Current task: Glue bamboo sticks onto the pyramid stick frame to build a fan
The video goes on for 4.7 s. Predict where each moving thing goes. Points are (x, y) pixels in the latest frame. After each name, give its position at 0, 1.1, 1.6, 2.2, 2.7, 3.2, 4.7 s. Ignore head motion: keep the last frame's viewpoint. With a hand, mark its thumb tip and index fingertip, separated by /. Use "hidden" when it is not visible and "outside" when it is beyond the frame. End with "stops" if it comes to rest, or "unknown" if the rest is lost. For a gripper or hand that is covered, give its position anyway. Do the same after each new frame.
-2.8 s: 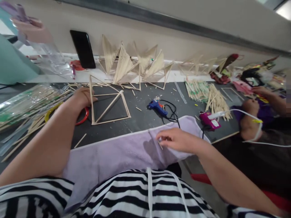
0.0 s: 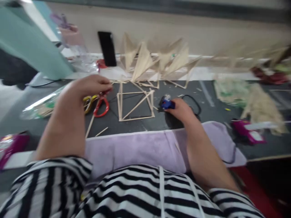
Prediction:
long bamboo stick: hidden hidden hidden (158, 110) (178, 107) (198, 107) (160, 104)
left hand: (110, 91)/(109, 94) (67, 117)/(71, 115) (47, 114)/(48, 114) (143, 120)/(142, 123) (150, 125)/(149, 129) (153, 130)/(161, 119) (126, 112)/(123, 113)
right hand: (164, 110)/(168, 104) (163, 112)/(167, 105) (162, 112)/(165, 105) (166, 104)/(163, 101) (190, 93)/(182, 101) (202, 88)/(197, 103) (158, 110)/(154, 100)

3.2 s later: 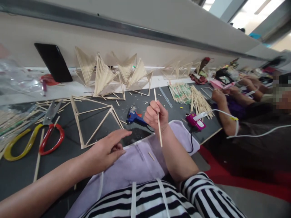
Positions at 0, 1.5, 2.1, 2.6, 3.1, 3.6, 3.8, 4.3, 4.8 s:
blue hot glue gun: (136, 118) (136, 118) (137, 113) (136, 118) (136, 118) (136, 118) (136, 112) (149, 101) (120, 129)
pyramid stick frame: (95, 121) (101, 124) (105, 120) stops
long bamboo stick: (158, 117) (129, 117) (140, 108) (126, 127) (110, 141) (39, 104) (7, 82) (28, 87) outside
left hand: (124, 150)/(131, 135) (90, 137)/(88, 137) (95, 134)/(92, 141) unknown
right hand: (157, 102)/(157, 113) (128, 124)/(123, 114) (142, 116)/(143, 112) (120, 133)/(122, 143) (104, 156)/(109, 164) (108, 141)/(113, 149) (138, 117)/(135, 113) (146, 106)/(147, 99) (110, 139)/(110, 137)

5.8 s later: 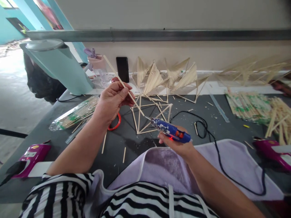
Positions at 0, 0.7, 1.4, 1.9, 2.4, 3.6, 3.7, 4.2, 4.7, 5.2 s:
blue hot glue gun: (172, 131) (173, 131) (171, 131) (172, 131) (171, 131) (170, 133) (169, 133) (192, 121) (188, 123) (188, 125)
long bamboo stick: (124, 85) (126, 87) (127, 88) (127, 89) (129, 90) (130, 91) (130, 91) (131, 91) (134, 97) (135, 96)
left hand: (130, 89)/(130, 89) (133, 91)/(134, 91) (133, 92)/(133, 92) (132, 92)/(133, 92) (134, 94)/(135, 94) (135, 95)/(136, 94) (135, 94)/(137, 94) (137, 101)/(139, 100) (138, 104)/(140, 104) (138, 106)/(140, 105)
right hand: (159, 134)/(162, 139) (160, 134)/(164, 140) (159, 134)/(166, 140) (159, 136)/(162, 138) (160, 137)/(164, 140) (160, 137)/(169, 142) (160, 136)/(169, 141) (187, 124)/(196, 122) (191, 130)/(190, 118) (172, 119)/(170, 121)

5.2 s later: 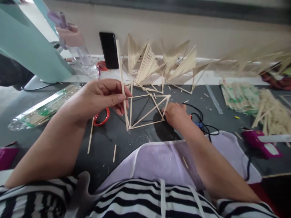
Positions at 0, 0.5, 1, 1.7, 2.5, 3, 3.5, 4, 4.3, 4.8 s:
pyramid stick frame: (146, 110) (146, 110) (143, 119) (143, 114) (142, 114) (142, 113) (144, 112) stops
long bamboo stick: (123, 85) (132, 94) (141, 108) (137, 100) (136, 100) (136, 100) (134, 103) (133, 103) stops
left hand: (126, 98)/(130, 98) (132, 108)/(136, 108) (141, 118)/(146, 120) (128, 120)/(128, 122) (128, 123)/(128, 125) (128, 123)/(132, 125) (128, 122)/(129, 123) (132, 115)/(129, 117) (132, 115)/(128, 117) (128, 112)/(126, 114)
right hand: (166, 113)/(164, 115) (177, 101)/(174, 101) (136, 98)/(137, 102) (134, 91)/(137, 99) (132, 95)/(133, 100) (133, 94)/(134, 98) (133, 94)/(133, 97) (131, 94)/(131, 97) stops

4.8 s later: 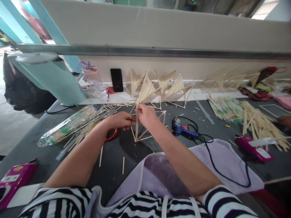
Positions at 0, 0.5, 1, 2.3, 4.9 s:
pyramid stick frame: (148, 125) (147, 125) (147, 125) (148, 120) (152, 119)
long bamboo stick: (137, 116) (138, 116) (138, 119) (130, 115) (140, 123)
scissors with red and yellow handles: (105, 127) (105, 127) (105, 127) (105, 127) (175, 149)
left hand: (135, 125)/(133, 127) (137, 106)/(138, 104) (140, 109)/(138, 109) (130, 102)/(128, 102) (146, 123)/(144, 124)
right hand: (136, 110)/(137, 114) (138, 112)/(138, 115) (137, 113)/(135, 113) (144, 136)/(140, 134) (178, 159)/(164, 137)

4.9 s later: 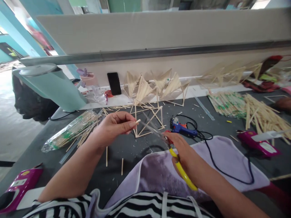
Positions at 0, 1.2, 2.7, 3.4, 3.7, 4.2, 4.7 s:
long bamboo stick: (132, 125) (137, 147) (146, 135) (148, 136) (149, 137) (148, 135) (149, 139)
scissors with red and yellow handles: (170, 148) (165, 150) (162, 156) (163, 156) (164, 161) (164, 159) (166, 164)
left hand: (138, 124)/(136, 126) (147, 143)/(148, 149) (149, 135)/(145, 146) (152, 140)/(147, 152) (149, 138)/(146, 149) (145, 141)/(148, 142) (150, 141)/(149, 151)
right hand: (174, 158)/(159, 137) (169, 157)/(157, 143) (164, 165)/(156, 153) (165, 167)/(158, 154) (166, 167)/(159, 155) (165, 167)/(160, 156) (166, 170)/(160, 156)

